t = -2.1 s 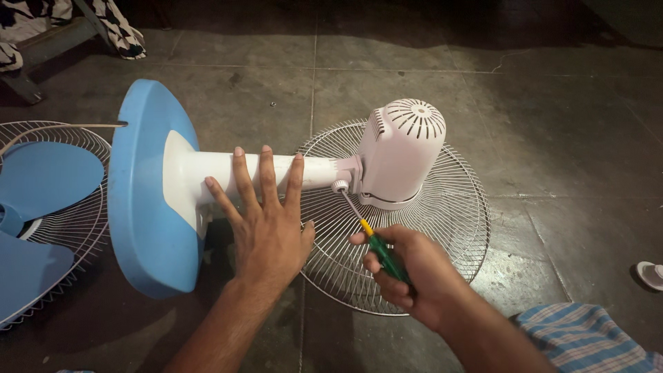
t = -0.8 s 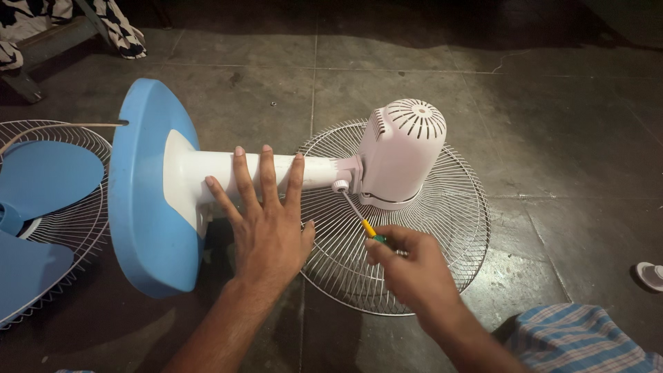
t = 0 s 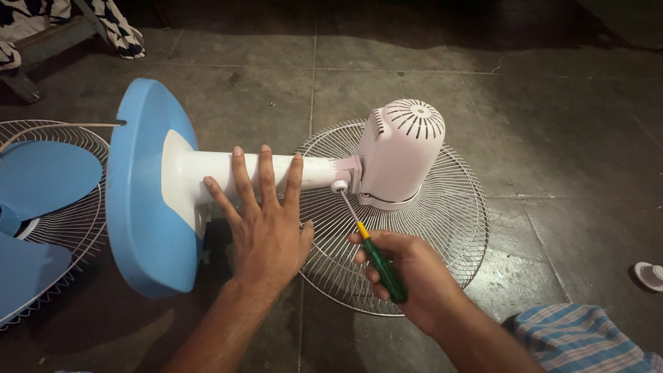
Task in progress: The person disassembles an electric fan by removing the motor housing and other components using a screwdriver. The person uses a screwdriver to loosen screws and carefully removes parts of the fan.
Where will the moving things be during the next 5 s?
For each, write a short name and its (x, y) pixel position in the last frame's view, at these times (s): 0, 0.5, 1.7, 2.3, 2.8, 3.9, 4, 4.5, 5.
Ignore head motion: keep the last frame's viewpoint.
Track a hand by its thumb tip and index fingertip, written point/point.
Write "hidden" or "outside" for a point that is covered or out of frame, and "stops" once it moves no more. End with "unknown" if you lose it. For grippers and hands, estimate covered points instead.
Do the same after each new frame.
green-handled screwdriver: (371, 246) (369, 247) (365, 236) (375, 242) (376, 242) (381, 253) (392, 248) (413, 217) (381, 218)
metal bolt with white plastic cap: (339, 186) (341, 187) (341, 187) (339, 187) (340, 186) (341, 188) (341, 188) (350, 176) (348, 187)
left hand: (310, 230)/(295, 159) (311, 228)/(297, 159) (310, 229)/(297, 158) (310, 228)/(296, 159) (312, 230)/(297, 160) (315, 226)/(297, 157) (321, 222)/(309, 159) (348, 244)/(348, 185) (351, 264)/(336, 188)
right hand: (376, 239)/(352, 241) (354, 255)/(363, 234) (361, 235)/(359, 231) (355, 248)/(371, 232) (388, 224)/(349, 240) (365, 264)/(378, 275) (369, 258)/(380, 268) (381, 211)/(379, 220) (349, 218)/(344, 196)

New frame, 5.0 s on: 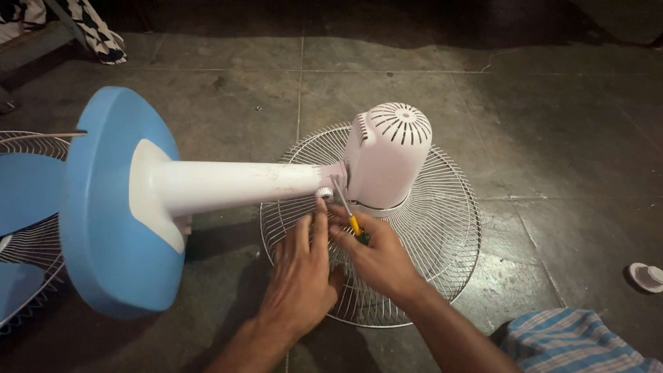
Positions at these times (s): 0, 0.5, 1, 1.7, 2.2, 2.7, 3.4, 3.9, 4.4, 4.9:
green-handled screwdriver: (358, 232) (464, 181) (423, 212) (483, 211) (570, 248) (557, 271) (560, 272) (553, 261) stops
left hand: (335, 276)/(316, 196) (339, 261)/(316, 184) (370, 224)/(361, 202) (496, 298)/(474, 264) (597, 310)/(563, 284) (590, 319)/(554, 298) (590, 308)/(563, 296) (311, 211)/(303, 185) (314, 198)/(314, 165) (315, 198)/(315, 180)
right hand: (330, 229)/(325, 205) (467, 191)/(438, 170) (430, 245)/(400, 201) (488, 237)/(474, 206) (578, 259)/(570, 250) (566, 279)/(558, 269) (560, 262)/(570, 269) (480, 230)/(473, 233) (328, 176)/(335, 168) (328, 182)/(319, 195)

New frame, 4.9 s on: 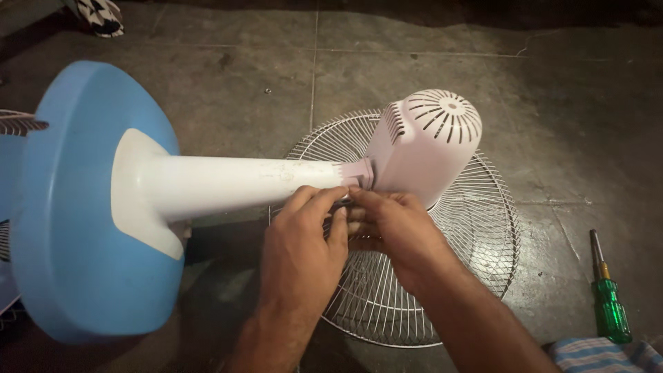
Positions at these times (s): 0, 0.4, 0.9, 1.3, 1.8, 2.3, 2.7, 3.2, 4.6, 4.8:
metal bolt with white plastic cap: (347, 195) (346, 196) (348, 209) (347, 218) (344, 222) (346, 228) (356, 225) (386, 241) hidden outside
left hand: (341, 212)/(341, 189) (343, 215)/(334, 202) (332, 226)/(330, 201) (336, 235)/(336, 212) (341, 255)/(340, 224) (314, 220)/(324, 221) (310, 220)/(319, 216) (344, 248)/(352, 243) outside outside
right hand: (355, 190)/(342, 204) (339, 202)/(354, 199) (338, 217)/(359, 207) (329, 230)/(361, 225) (335, 236)/(358, 226) (345, 232)/(354, 218) (357, 237)/(361, 210) (408, 219)/(397, 212) outside outside

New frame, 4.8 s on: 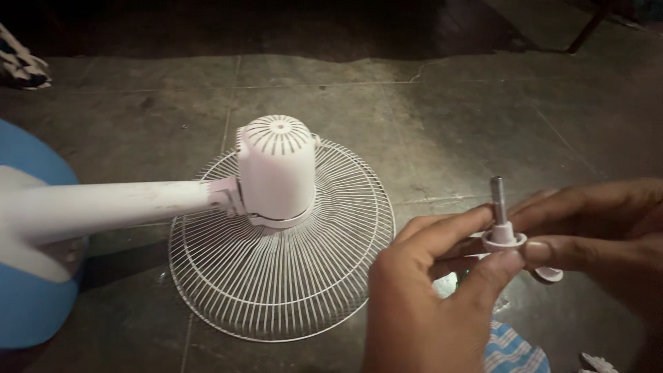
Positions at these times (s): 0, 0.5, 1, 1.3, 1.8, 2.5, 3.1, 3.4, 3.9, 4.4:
metal bolt with white plastic cap: (502, 225) (550, 228) (529, 246) (514, 259) hidden hidden (511, 229) (511, 229) (511, 229) (486, 228)
left hand: (518, 259)/(496, 214) (543, 245)/(530, 237) (552, 284)/(540, 276) (557, 312)/(515, 274) (562, 309)/(498, 260) (551, 303)/(490, 251) (541, 299)/(484, 251) (537, 290)/(483, 250) (539, 297)/(482, 254) (495, 258)/(471, 225)
right hand: (539, 245)/(520, 227) (555, 251)/(546, 252) (530, 275)/(533, 268) (520, 278)/(520, 280) (518, 273)/(517, 274) (514, 268)/(525, 271) (514, 259)/(538, 267) (498, 258)/(532, 250) (501, 261)/(523, 261) (491, 250)/(501, 233)

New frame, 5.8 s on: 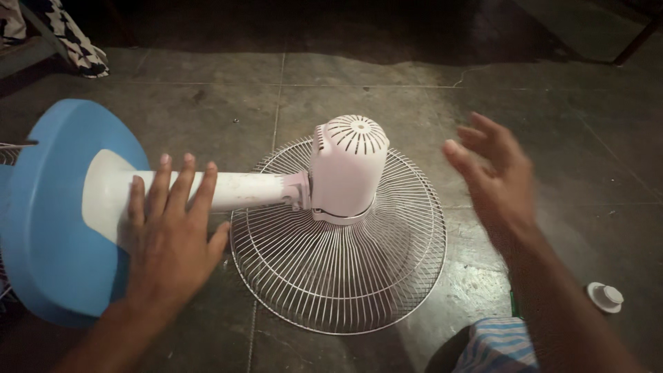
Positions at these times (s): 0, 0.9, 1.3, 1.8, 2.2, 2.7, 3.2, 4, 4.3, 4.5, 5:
fan stand with blue base and white column: (116, 197) (116, 192) (89, 197) (59, 194) (61, 194) (73, 193) (77, 187) (105, 196) (111, 209) (103, 209) (159, 221)
fan motor housing with wire grille: (345, 190) (347, 182) (349, 182) (351, 183) (345, 181) (344, 184) (346, 188) (351, 182) (354, 178) (348, 181) (342, 163)
left hand: (229, 228)/(212, 167) (222, 223)/(212, 172) (199, 222)/(184, 170) (169, 222)/(160, 170) (174, 225)/(165, 175) (180, 225)/(177, 173) (182, 216)/(172, 166) (185, 212)/(170, 164) (196, 209)/(169, 161) (197, 206)/(167, 161) (203, 196)/(157, 163)
right hand: (447, 158)/(476, 125) (321, 204)/(365, 168) (324, 205)/(367, 169) (325, 206)/(368, 171) (320, 204)/(401, 141) (321, 209)/(354, 158) (324, 207)/(359, 167) (336, 197)/(355, 172) (336, 191)/(356, 166) (330, 195)/(355, 168) (314, 183)/(354, 149)

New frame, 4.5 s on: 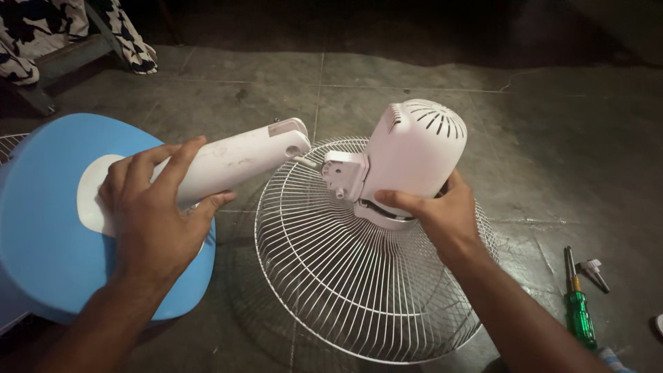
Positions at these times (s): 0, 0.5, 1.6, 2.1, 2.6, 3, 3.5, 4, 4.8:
fan stand with blue base and white column: (126, 194) (186, 212) (139, 195) (111, 195) (129, 185) (142, 187) (148, 201) (148, 201) (186, 148)
fan motor housing with wire grille: (404, 179) (405, 155) (430, 174) (420, 198) (419, 200) (422, 200) (413, 203) (407, 199) (406, 207)
left hand: (230, 199)/(201, 143) (237, 187)/(190, 146) (245, 211)/(250, 153) (227, 219)/(238, 158) (208, 227)/(246, 162) (230, 229)/(249, 167) (311, 283)/(240, 218) (316, 240)/(223, 254) (309, 152)/(284, 159)
right hand: (383, 194)/(411, 165) (372, 178)/(420, 140) (403, 203)/(459, 131) (392, 220)/(443, 182) (388, 221)/(449, 181) (390, 219)/(449, 182) (442, 250)/(488, 156) (431, 261)/(463, 187) (412, 278)/(471, 227)

